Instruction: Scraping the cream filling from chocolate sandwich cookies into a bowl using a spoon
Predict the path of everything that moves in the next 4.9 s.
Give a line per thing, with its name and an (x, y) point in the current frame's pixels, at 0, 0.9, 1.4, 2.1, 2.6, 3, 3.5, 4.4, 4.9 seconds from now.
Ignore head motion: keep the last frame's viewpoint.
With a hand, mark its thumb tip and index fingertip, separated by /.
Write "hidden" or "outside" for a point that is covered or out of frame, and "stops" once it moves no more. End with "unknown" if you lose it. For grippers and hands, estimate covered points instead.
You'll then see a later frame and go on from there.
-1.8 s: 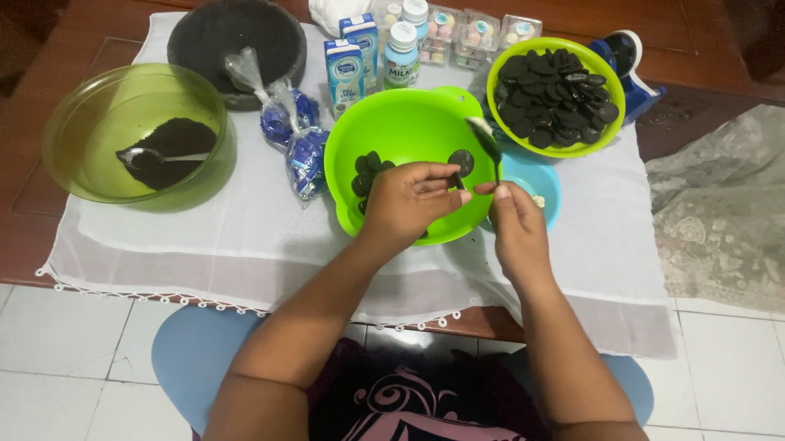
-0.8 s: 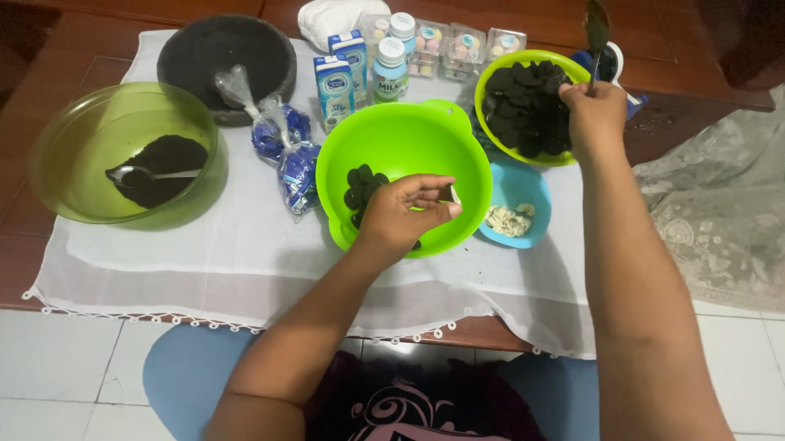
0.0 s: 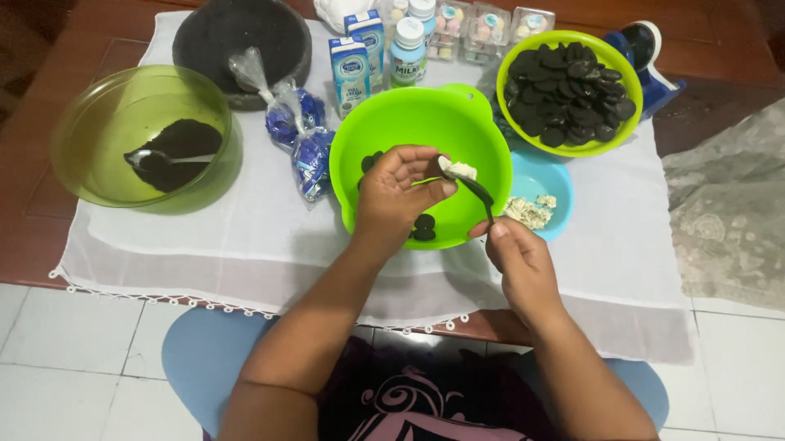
metal spoon: (487, 206) (485, 202) (480, 203) (482, 199) (496, 190) (498, 181) (540, 178) (570, 199) (573, 212)
chocolate cookie half with cream: (444, 167) (448, 169) (451, 173) (455, 173) (459, 179) (472, 196) (524, 182) (563, 176) (572, 172)
left hand: (454, 187)/(434, 150) (456, 185)/(447, 160) (460, 188)/(451, 162) (462, 189)/(449, 162) (464, 198)/(452, 160) (477, 214)/(470, 167) (530, 198)/(519, 175) (574, 185)/(559, 178) (584, 183)/(567, 175)
right hand: (495, 227)/(471, 231) (494, 219)/(470, 229) (488, 220)/(464, 232) (490, 216)/(466, 226) (504, 210)/(477, 219) (505, 200)/(481, 209) (554, 199)/(539, 199) (584, 217)/(570, 214) (594, 237)/(582, 231)

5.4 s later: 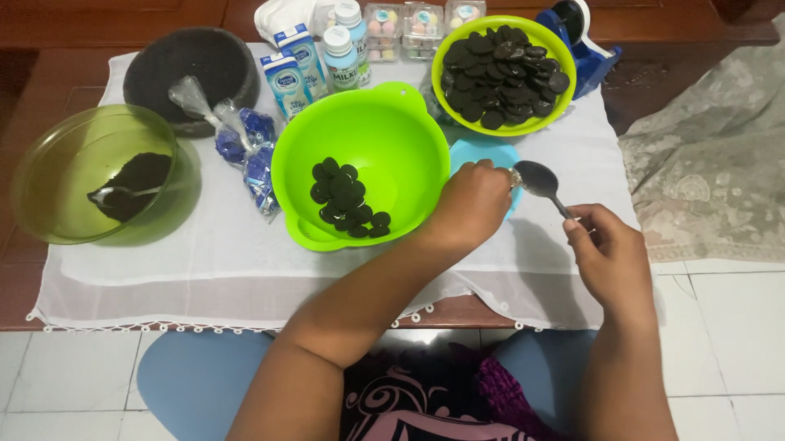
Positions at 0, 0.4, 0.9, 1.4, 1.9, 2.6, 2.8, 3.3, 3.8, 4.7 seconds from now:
metal spoon: (556, 202) (546, 203) (542, 189) (540, 192) (541, 195) (553, 195) (551, 194) (544, 195) (545, 203) (539, 189)
chocolate cookie half with cream: (510, 178) (505, 182) (525, 174) (527, 165) (523, 153) (518, 165) (524, 172) (522, 170) (517, 160) (525, 184)
left hand: (493, 190)/(499, 194) (496, 191)/(489, 189) (530, 183)/(519, 176) (531, 176)/(523, 172) (531, 160)/(516, 151) (525, 176)/(511, 158) (531, 185)/(516, 164) (531, 179)/(518, 164) (523, 170)/(511, 155) (532, 197)/(519, 169)
right hand: (570, 224)/(566, 219) (562, 221)/(552, 216) (549, 214)/(541, 200) (546, 218)/(538, 207) (544, 220)/(536, 211) (564, 212)/(561, 207) (566, 211)/(562, 206) (562, 211)/(557, 208) (565, 215)/(561, 212) (549, 220)/(542, 204)

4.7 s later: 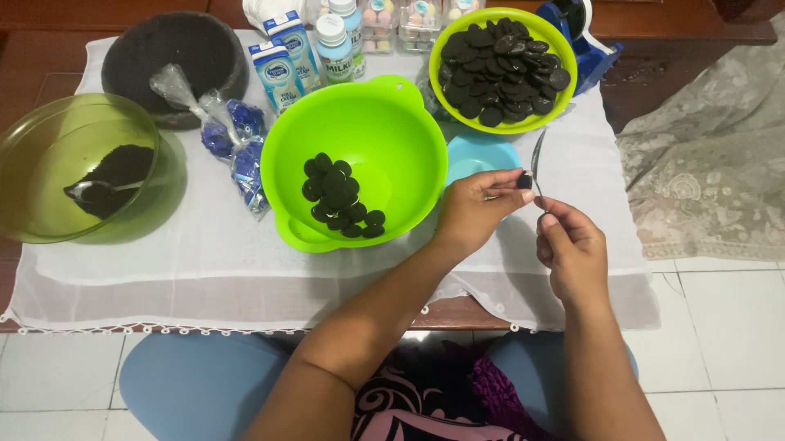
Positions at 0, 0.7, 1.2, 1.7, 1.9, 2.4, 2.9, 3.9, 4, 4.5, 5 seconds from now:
metal spoon: (537, 187) (537, 187) (537, 194) (567, 196) (568, 200) (557, 196) (555, 197) (554, 199) (553, 197) (554, 197) (548, 201)
chocolate cookie half with cream: (524, 183) (525, 184) (521, 182) (507, 169) (498, 169) (506, 170) (507, 155) (504, 169) (503, 170) (498, 173) (496, 176)
left hand: (531, 196)/(518, 167) (532, 199)/(521, 171) (527, 195)/(518, 167) (515, 183)/(503, 155) (507, 179)/(495, 165) (514, 183)/(501, 159) (513, 168)/(504, 151) (504, 181)/(505, 164) (502, 182)/(503, 165) (500, 186)/(501, 171) (496, 185)/(498, 173)
right hand: (547, 219)/(540, 203) (543, 218)/(538, 201) (548, 222)/(548, 204) (570, 218)/(571, 206) (578, 219)/(575, 209) (566, 215)/(563, 208) (565, 218)/(555, 207) (571, 219)/(559, 210) (572, 217)/(561, 209) (574, 219)/(561, 210) (569, 222)/(555, 214)

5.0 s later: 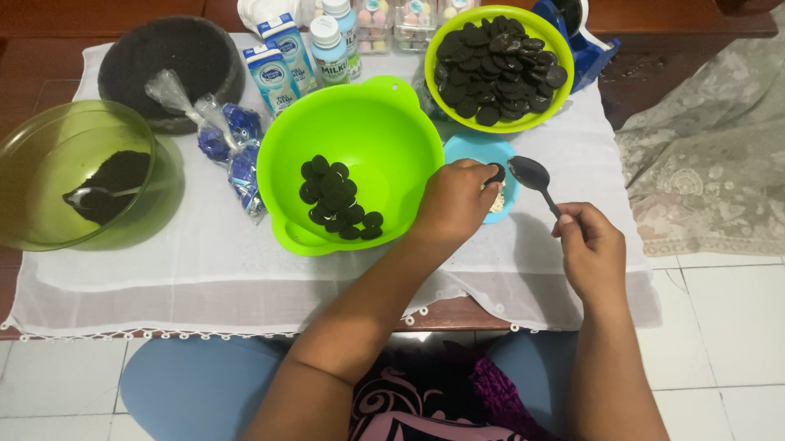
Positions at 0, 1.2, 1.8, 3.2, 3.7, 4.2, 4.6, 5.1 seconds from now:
metal spoon: (547, 197) (510, 119) (568, 39) (437, 158) (441, 153) (562, 83) (591, 63) (572, 70)
chocolate cookie half with cream: (494, 173) (480, 156) (540, 71) hidden hidden hidden hidden hidden
chocolate cookie half with cream: hidden hidden hidden (398, 171) (394, 175) (389, 185) (388, 188) (399, 180)
plain chocolate cookie half: hidden hidden hidden (388, 174) (390, 176) (503, 102) (545, 83) (545, 81)
left hand: (494, 182)/(496, 170) (460, 164)/(461, 163) (326, 178)/(342, 161) (400, 180)/(398, 164) (396, 184)/(394, 168) (389, 200)/(391, 172) (387, 201)/(389, 171) (400, 196)/(402, 166)
right hand: (568, 218)/(554, 210) (491, 159)/(492, 158) (540, 72)/(552, 75) (411, 189)/(414, 177) (416, 183)/(418, 176) (523, 106)/(524, 108) (554, 87)/(561, 87) (576, 91)/(556, 99)

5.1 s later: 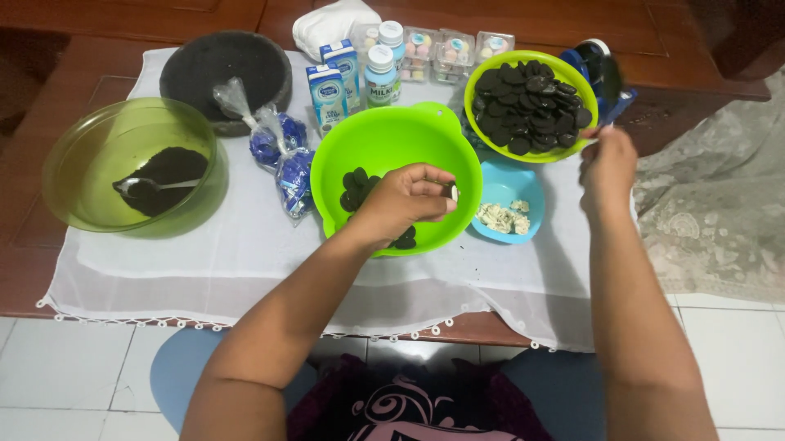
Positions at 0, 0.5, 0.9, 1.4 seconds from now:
metal spoon: (605, 110) (526, 211) (529, 213) (548, 209)
chocolate cookie half with cream: (450, 192) (495, 167) (500, 166) (512, 180)
left hand: (452, 207)/(452, 180) (504, 188)/(489, 150) (508, 187)/(493, 150) (521, 197)/(510, 170)
right hand: (607, 129)/(587, 135) (529, 231)/(510, 230) (533, 231)/(514, 232) (554, 226)/(533, 233)

